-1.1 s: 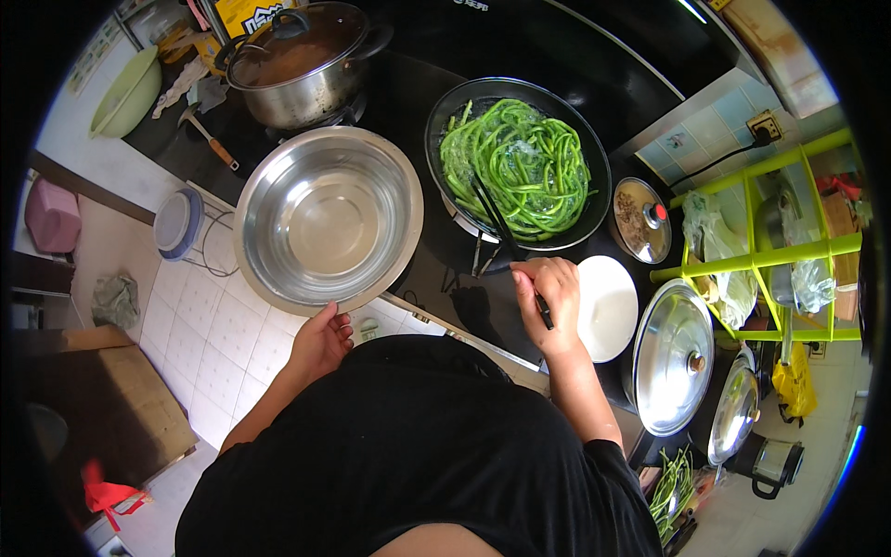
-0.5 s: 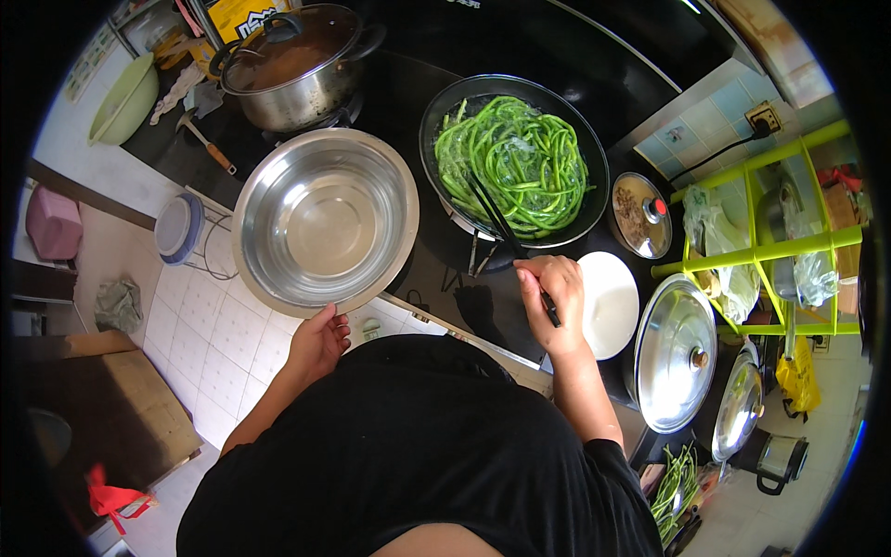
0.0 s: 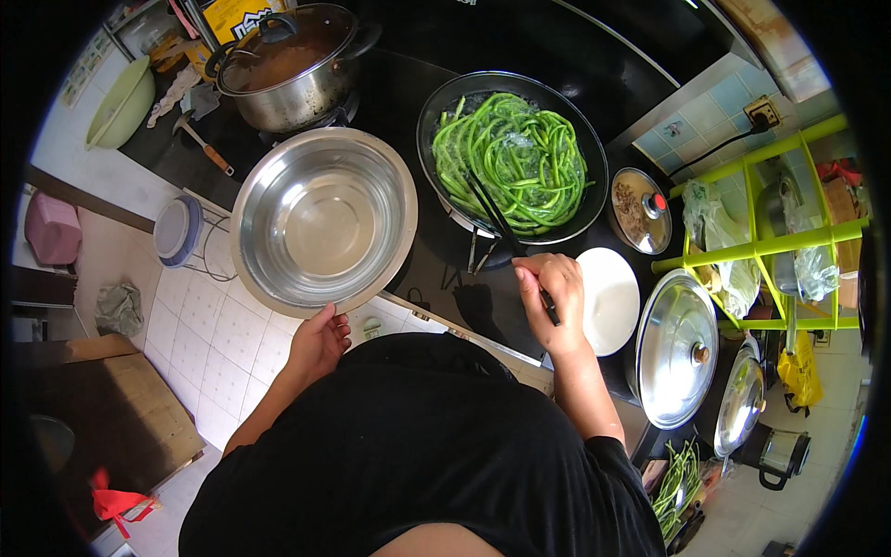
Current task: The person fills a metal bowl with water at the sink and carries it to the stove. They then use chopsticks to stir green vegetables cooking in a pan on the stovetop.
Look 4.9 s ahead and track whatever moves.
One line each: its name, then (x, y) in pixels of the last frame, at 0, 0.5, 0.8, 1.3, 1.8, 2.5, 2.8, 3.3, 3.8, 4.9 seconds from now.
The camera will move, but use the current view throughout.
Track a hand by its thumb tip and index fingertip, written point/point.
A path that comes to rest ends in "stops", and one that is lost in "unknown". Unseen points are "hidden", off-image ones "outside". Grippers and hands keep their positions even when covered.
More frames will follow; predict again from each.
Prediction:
pair of black chopsticks: (508, 241) (570, 254) (575, 256) (599, 265) (561, 236) (558, 243) (574, 247) (567, 251) (525, 242) (521, 154)
right hand: (524, 273)/(525, 270) (593, 277)/(588, 278) (592, 276)/(588, 278) (619, 247)/(599, 264) (577, 230)/(573, 240) (569, 252)/(566, 254) (607, 256)/(592, 257) (586, 257)/(582, 261) (544, 256)/(546, 255) (529, 155)/(530, 152)

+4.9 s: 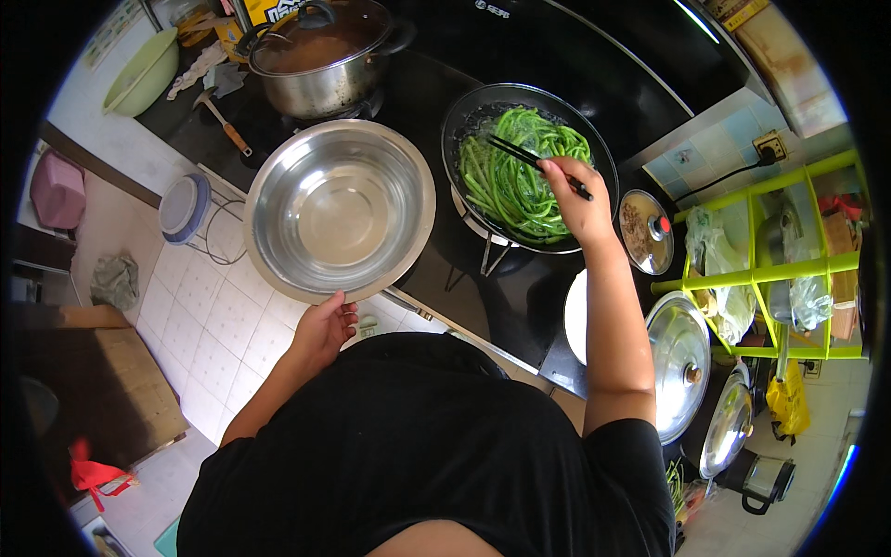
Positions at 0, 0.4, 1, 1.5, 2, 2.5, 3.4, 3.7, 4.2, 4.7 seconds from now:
pair of black chopsticks: (539, 164) (567, 186) (599, 196) (577, 183) (597, 197) (630, 259) (608, 273) (628, 281) (554, 265) (548, 276)
left hand: (339, 290)/(349, 299) (340, 292)/(350, 302) (339, 292)/(349, 300) (338, 291)/(349, 299) (340, 291)/(349, 299) (339, 292)/(349, 299) (354, 309)/(356, 304) (354, 313)/(357, 306) (357, 314)/(363, 308) (343, 314)/(350, 311)
right hand: (546, 166)/(548, 163) (589, 185)/(581, 184) (621, 195)/(608, 195) (589, 188)/(583, 186) (606, 202)/(602, 202) (631, 254)/(622, 252) (634, 284)/(620, 285) (670, 314)/(648, 307) (573, 289)/(566, 286) (574, 297)/(566, 295)

